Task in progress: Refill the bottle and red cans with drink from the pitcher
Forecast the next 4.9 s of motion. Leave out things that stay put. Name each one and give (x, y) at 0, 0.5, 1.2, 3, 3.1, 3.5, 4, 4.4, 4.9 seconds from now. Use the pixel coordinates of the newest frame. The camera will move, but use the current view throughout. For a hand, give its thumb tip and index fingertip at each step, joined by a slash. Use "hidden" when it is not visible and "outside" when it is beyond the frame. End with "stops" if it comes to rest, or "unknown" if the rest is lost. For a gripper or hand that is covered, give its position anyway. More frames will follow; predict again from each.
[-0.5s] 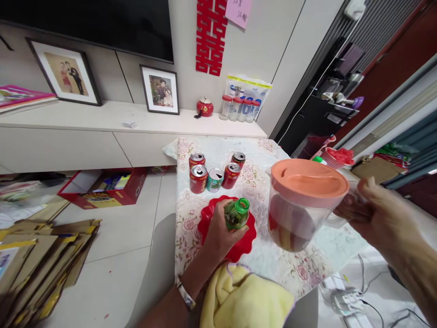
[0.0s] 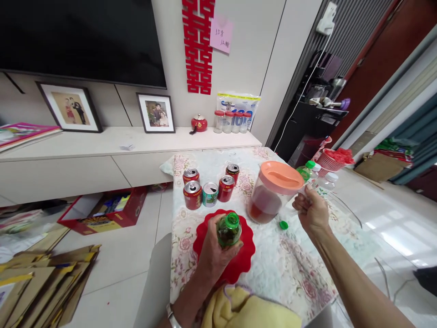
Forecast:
clear pitcher with orange lid: (273, 192) (264, 191) stops
green bottle cap: (283, 225) (283, 225) (283, 225) (245, 227) (246, 224) (252, 218) (264, 235) (259, 240) (264, 237)
right hand: (306, 181)/(305, 195) (288, 185)/(282, 188) (282, 222)/(285, 220) (243, 233)/(242, 218) (243, 230)/(242, 216) (247, 223)/(245, 208) (261, 235)/(259, 230) (255, 239)/(257, 237) (261, 237)/(261, 232)

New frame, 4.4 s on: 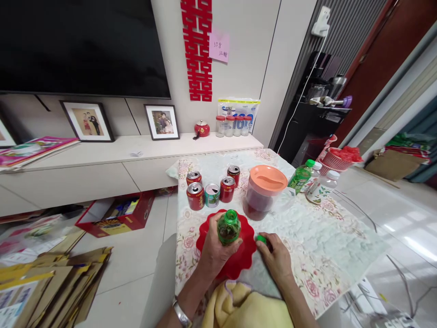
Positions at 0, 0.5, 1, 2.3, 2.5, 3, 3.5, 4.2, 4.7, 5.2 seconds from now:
green bottle cap: (261, 239) (266, 235) (264, 235) (225, 218) (225, 216) (228, 217) (231, 215) stops
right hand: (256, 238)/(259, 236) (263, 236)/(263, 232) (263, 236)/(261, 228) (228, 218)/(223, 223) (226, 217)/(225, 223) (231, 221)/(221, 212) (229, 221)/(221, 204) (235, 220)/(228, 197) (235, 219)/(229, 196) (234, 220)/(231, 194)

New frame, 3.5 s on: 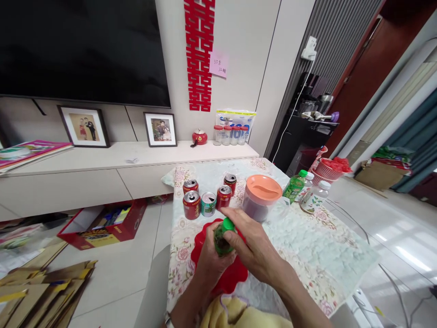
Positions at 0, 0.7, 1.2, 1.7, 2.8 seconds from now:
right hand: (226, 230)/(218, 213) (232, 229)/(226, 206) (232, 228)/(226, 205) (231, 229)/(228, 203) (223, 231)/(219, 222)

